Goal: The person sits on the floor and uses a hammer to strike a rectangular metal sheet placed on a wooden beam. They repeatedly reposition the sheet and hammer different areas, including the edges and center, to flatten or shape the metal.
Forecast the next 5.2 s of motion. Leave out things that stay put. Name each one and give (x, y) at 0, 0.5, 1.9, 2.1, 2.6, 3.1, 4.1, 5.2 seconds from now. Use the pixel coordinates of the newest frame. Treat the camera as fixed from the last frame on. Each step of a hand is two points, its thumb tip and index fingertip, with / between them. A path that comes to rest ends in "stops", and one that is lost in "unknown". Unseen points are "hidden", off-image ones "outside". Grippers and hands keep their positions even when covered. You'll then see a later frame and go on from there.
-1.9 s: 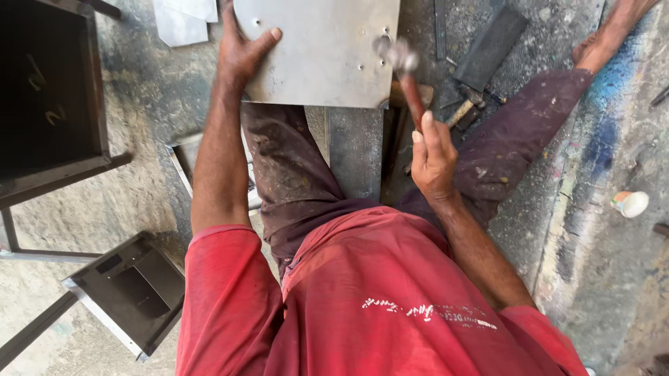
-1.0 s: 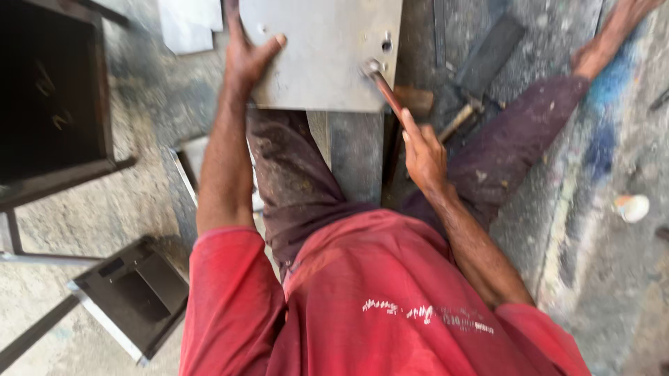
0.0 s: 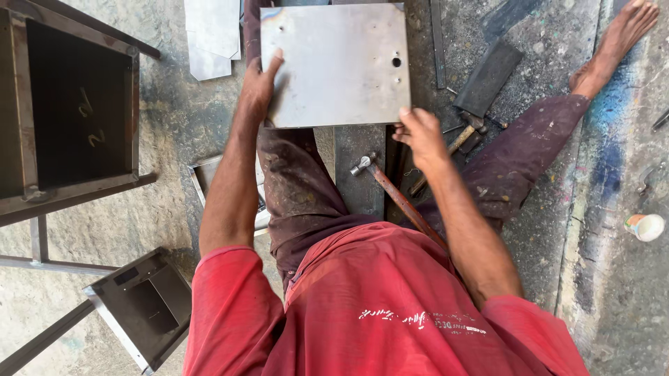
rectangular metal sheet with folded edges: (334, 65) (414, 52) (408, 79) (410, 80) (416, 79) stops
ball-peen hammer with red handle: (397, 196) (397, 196) (397, 196) (400, 198) (394, 65) (392, 57) (394, 54) (412, 78)
left hand: (283, 51)/(259, 58) (329, 6)/(342, 18) (344, 46)/(349, 61) (344, 47)/(346, 57) (345, 44)/(345, 59) (346, 46)/(347, 68) (345, 44)/(344, 67) (348, 45)/(345, 61)
right hand: (396, 100)/(390, 107) (502, 73)/(492, 78) (439, 164)/(430, 175) (404, 220)/(402, 211) (406, 108)/(413, 78) (407, 104)/(413, 74) (407, 101)/(409, 70) (420, 130)/(429, 106)

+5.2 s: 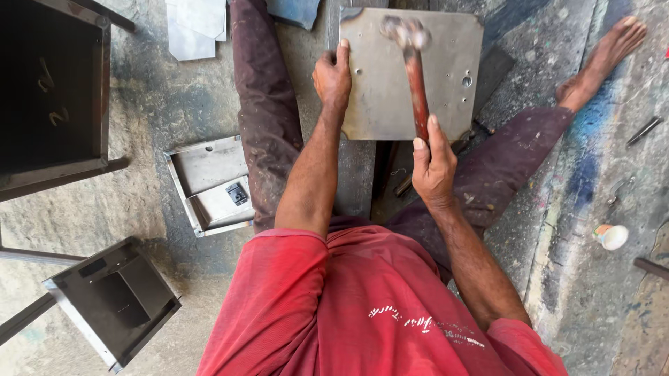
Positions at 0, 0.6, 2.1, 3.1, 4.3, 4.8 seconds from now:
rectangular metal sheet with folded edges: (411, 75) (411, 75) (407, 74) (371, 65) (219, 122) (227, 141)
ball-peen hammer with red handle: (416, 86) (395, 101) (392, 194) (400, 218) (400, 218) (394, 228)
left hand: (345, 39)/(341, 54) (347, 37)/(342, 55) (341, 40)/(339, 54) (272, 24)/(288, 47) (230, 189)/(241, 167) (229, 183)/(236, 166)
right hand: (416, 137)/(427, 113) (406, 144)/(413, 118) (410, 222)/(407, 202) (438, 152)/(443, 128) (326, 193)/(327, 176) (379, 242)/(382, 227)

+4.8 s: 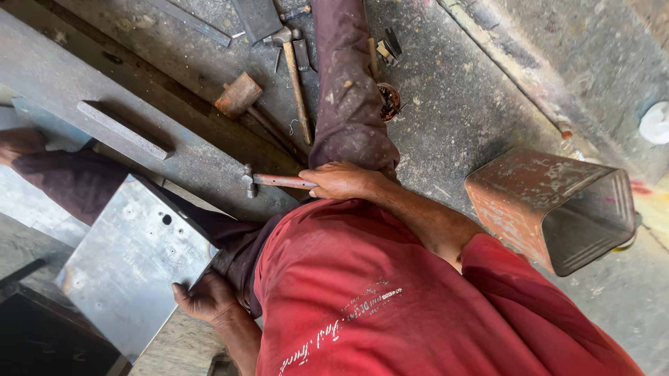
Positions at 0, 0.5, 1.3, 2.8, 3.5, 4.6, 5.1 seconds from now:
rectangular metal sheet with folded edges: (136, 266) (133, 261) (130, 256) (141, 249) (142, 248) (137, 242) (135, 248)
ball-peen hammer with red handle: (298, 183) (305, 168) stops
rusty square tin can: (551, 209) (551, 209) (524, 196) (465, 145) stops
notched flat steel plate: hidden hidden hidden hidden hidden (368, 119) (206, 151)
left hand: (172, 287)/(170, 268) (164, 269)/(165, 252) (158, 266)/(161, 250) (173, 256)/(174, 251) (175, 254)/(175, 247) (187, 244)/(178, 241) (185, 255)/(174, 252)
right hand: (313, 197)/(306, 183) (365, 143)/(369, 126) (488, 188)/(491, 194) (438, 156)/(444, 150) (437, 162)/(442, 153) (404, 121)/(398, 110) (215, 145)/(217, 141)

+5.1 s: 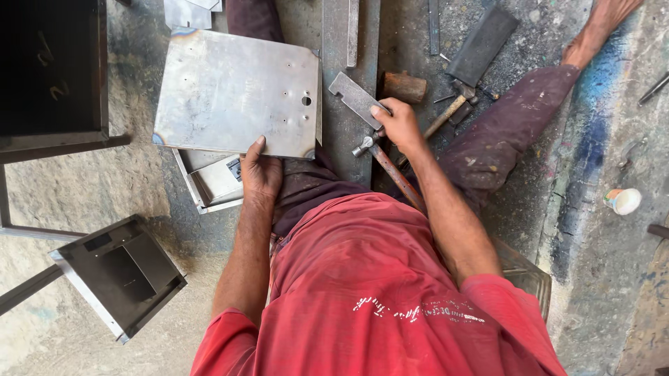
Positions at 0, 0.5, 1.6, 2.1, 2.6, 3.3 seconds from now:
rectangular metal sheet with folded edges: (238, 94) (238, 93) (236, 92) (237, 92) (236, 89) (313, 26)
thick rectangular steel bar: (353, 31) (353, 31) (347, 89) (348, 65) (352, 26) hidden
left hand: (261, 139)/(251, 128) (259, 142)/(250, 128) (256, 142)/(248, 129) (257, 144)/(250, 130) (257, 142)/(249, 128) (272, 59)/(272, 31)
right hand: (369, 105)/(369, 103) (362, 72)/(370, 72) (352, 115)/(361, 111) (347, 93)/(361, 64) (332, 15)/outside (394, 8)/(388, 9)

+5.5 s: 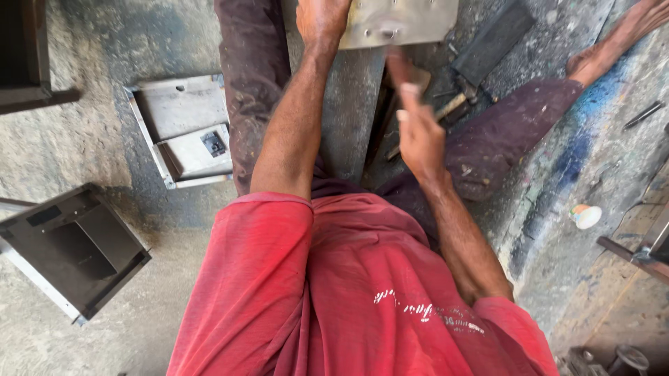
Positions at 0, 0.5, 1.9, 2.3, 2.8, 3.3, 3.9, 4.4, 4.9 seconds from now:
rectangular metal sheet with folded edges: (392, 13) outside outside outside outside outside outside outside outside
ball-peen hammer with red handle: (402, 81) (403, 63) (463, 29) (407, 68) (401, 65) (399, 67) (390, 156) (404, 170) (404, 170)
left hand: outside outside outside outside outside outside outside outside (212, 74)/(177, 10)
right hand: (409, 111)/(423, 81) (401, 108)/(411, 78) (427, 60)/(433, 56) (406, 108)/(414, 79) (406, 109)/(412, 79) (407, 104)/(415, 75) (395, 158)/(390, 140) (422, 33)/(413, 31) (395, 87)/(384, 70)

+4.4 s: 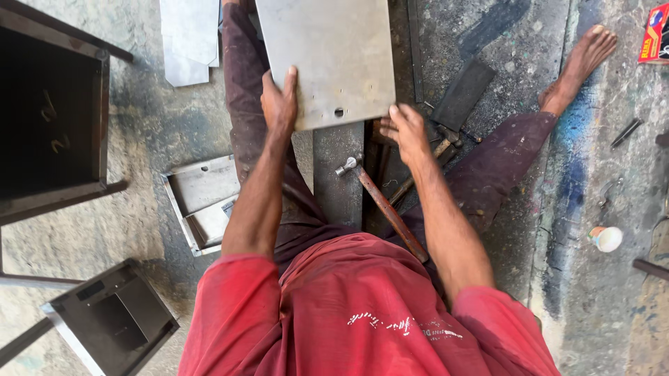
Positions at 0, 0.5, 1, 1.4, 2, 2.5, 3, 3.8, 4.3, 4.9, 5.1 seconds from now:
rectangular metal sheet with folded edges: (329, 54) (227, 68) (143, 116) (152, 107) (185, 100) (191, 100) (266, 64) (344, 55) stops
ball-peen hammer with red handle: (385, 207) (385, 207) (385, 207) (385, 207) (385, 207) (385, 207) (385, 207) (385, 207) (381, 216) (389, 42) (376, 34)
thick rectangular steel bar: hidden (345, 71) (334, 64) (337, 98) (336, 113) (333, 147) (336, 158) (343, 154) stops
left hand: (294, 64)/(272, 65) (213, 154)/(191, 115) (176, 209)/(135, 195) (184, 200)/(145, 185) (208, 190)/(172, 174) (217, 188)/(179, 171) (279, 90)/(247, 65) (312, 92)/(292, 59) (299, 96)/(281, 65) (314, 92)/(289, 49) (314, 93)/(290, 49)
right hand: (387, 99)/(381, 98) (370, 143)/(360, 131) (315, 87)/(345, 72) (348, 108)/(344, 95) (353, 122)/(345, 112) (349, 150)/(343, 143) (342, 171)/(349, 142) (387, 110)/(394, 92) (393, 241)/(392, 227) (401, 86)/(412, 54) (389, 73)/(394, 40)

